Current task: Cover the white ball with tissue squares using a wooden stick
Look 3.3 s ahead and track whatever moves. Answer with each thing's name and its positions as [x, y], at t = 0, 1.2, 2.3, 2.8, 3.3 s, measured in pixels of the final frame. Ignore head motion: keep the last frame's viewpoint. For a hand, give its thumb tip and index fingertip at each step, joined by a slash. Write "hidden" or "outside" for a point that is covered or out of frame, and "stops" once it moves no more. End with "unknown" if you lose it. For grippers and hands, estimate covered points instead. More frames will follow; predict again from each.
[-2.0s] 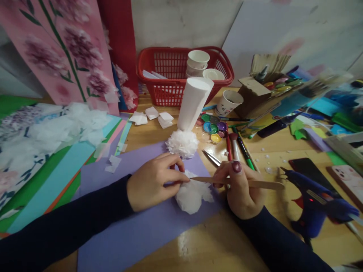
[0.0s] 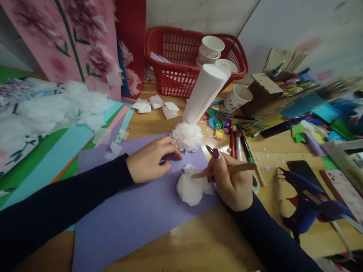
wooden stick: [223, 171] [225, 173] [239, 173] [229, 191] [257, 183]
left hand: [166, 160]/[181, 161] [165, 161]/[181, 163] [169, 161]/[176, 163] [167, 165]/[176, 164] [172, 174]/[177, 165]
right hand: [214, 155]/[209, 175] [218, 156]/[210, 178] [238, 151]/[221, 176] [214, 172]/[211, 189] [257, 160]/[235, 182]

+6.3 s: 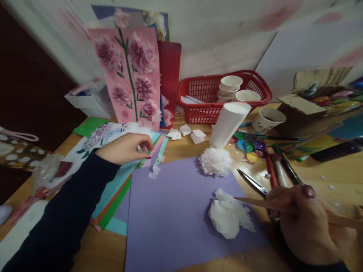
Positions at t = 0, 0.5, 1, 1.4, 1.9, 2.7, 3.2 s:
wooden stick: [301, 213] [295, 208] [274, 208] [282, 207] [273, 211] [288, 222] [299, 230]
white tissue square: hidden [180, 174] [213, 200] [219, 200] [219, 204] [229, 205] [235, 208]
left hand: [151, 155]/[151, 151] [177, 168]/[171, 162] [215, 199]/[222, 183] [215, 204]/[223, 183] [216, 204]/[226, 182] [226, 200]/[235, 174] [230, 203]/[247, 177]
right hand: [299, 187]/[277, 207] [288, 187]/[264, 199] [273, 187]/[255, 206] [281, 186]/[262, 203] [272, 190]/[256, 211] unknown

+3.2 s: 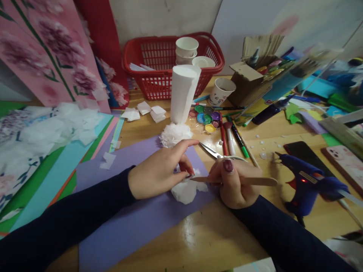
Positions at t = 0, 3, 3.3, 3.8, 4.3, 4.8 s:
wooden stick: [234, 181] hidden hidden [243, 166] [241, 165] [228, 162]
left hand: [186, 173]/[200, 145] [57, 118]/[67, 115] [77, 112]/[85, 111] [88, 110]/[87, 111] [98, 114]/[102, 101] [176, 171]/[176, 153]

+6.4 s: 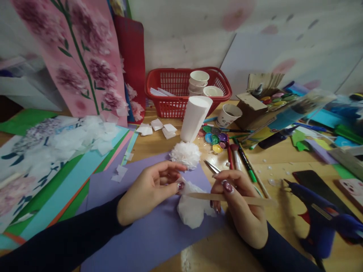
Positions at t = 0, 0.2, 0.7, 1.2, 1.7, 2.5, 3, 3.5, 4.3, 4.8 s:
wooden stick: [230, 198] [231, 197] [232, 197] [230, 195] [235, 195] [261, 207] [237, 194] [247, 209] [235, 202] [250, 196]
white tissue square: [181, 184] [183, 183] [190, 195] [190, 197] [189, 195] [193, 193] [200, 202] [200, 201] [198, 200] hidden
left hand: [183, 186]/[186, 171] [182, 186]/[184, 177] [185, 193]/[187, 189] [188, 198]/[192, 195] [184, 197]/[188, 182] [188, 191]/[194, 172] [195, 200]/[206, 171] [197, 196]/[208, 171] [190, 191]/[209, 172] [187, 184]/[205, 168]
right hand: [225, 182]/[216, 179] [227, 179]/[217, 177] [224, 180]/[214, 176] [223, 178]/[214, 176] [228, 175]/[221, 172] [241, 183]/[240, 179] [226, 179]/[221, 173] [230, 192]/[225, 185] [220, 188]/[215, 178] [238, 179]/[237, 171]

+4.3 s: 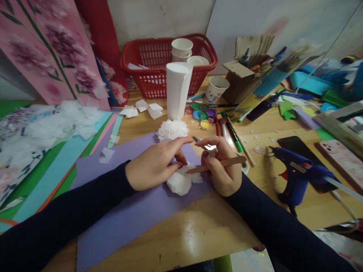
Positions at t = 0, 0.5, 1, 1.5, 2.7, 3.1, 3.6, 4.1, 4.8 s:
wooden stick: [217, 165] [230, 157] [224, 147] [226, 147] [220, 152] [214, 156] [217, 155] [221, 155] [218, 154]
left hand: [177, 163]/[194, 143] [172, 156]/[189, 139] [111, 120]/[116, 116] [80, 101]/[78, 97] [175, 173]/[181, 155] [180, 174]/[182, 157] [174, 167]/[180, 155] [178, 163]/[185, 148] [178, 164]/[183, 145]
right hand: [204, 155]/[198, 146] [221, 144]/[219, 136] [216, 133]/[215, 132] [211, 135]/[214, 134] [213, 134]/[206, 137] [212, 138]/[204, 140] [213, 136]/[206, 138] [213, 138]/[208, 137] [215, 137]/[211, 137]

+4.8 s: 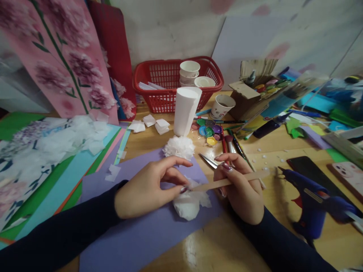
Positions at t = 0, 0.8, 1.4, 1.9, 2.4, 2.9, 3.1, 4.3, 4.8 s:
wooden stick: [228, 181] [231, 182] [230, 185] [264, 199] [241, 207] [238, 203] [236, 201] [251, 188] [242, 183]
white ball partly covered with tissue: [188, 203] [188, 203] [188, 203] [188, 203] [188, 203] [188, 203] [188, 203] [191, 189] [186, 178]
fluffy white tissue flower: [179, 148] [179, 148] [179, 148] [179, 148] [179, 148] [179, 148] [179, 148] [174, 146] [161, 143]
white tissue square: [186, 192] [187, 188] [196, 193] [204, 197] [199, 200] hidden hidden hidden hidden
left hand: [186, 190]/[191, 167] [189, 188]/[190, 166] [192, 191]/[198, 163] [198, 193]/[212, 168] [199, 192]/[215, 172] [196, 192]/[214, 172] [180, 209]/[192, 166] [172, 209]/[175, 171] [168, 196]/[168, 165]
right hand: [224, 162]/[220, 161] [226, 163]/[221, 162] [219, 170]/[217, 165] [245, 178]/[250, 176] [227, 187]/[226, 183] [222, 184]/[220, 180] [222, 183]/[218, 178] [240, 168]/[241, 165] [237, 165]/[237, 162]

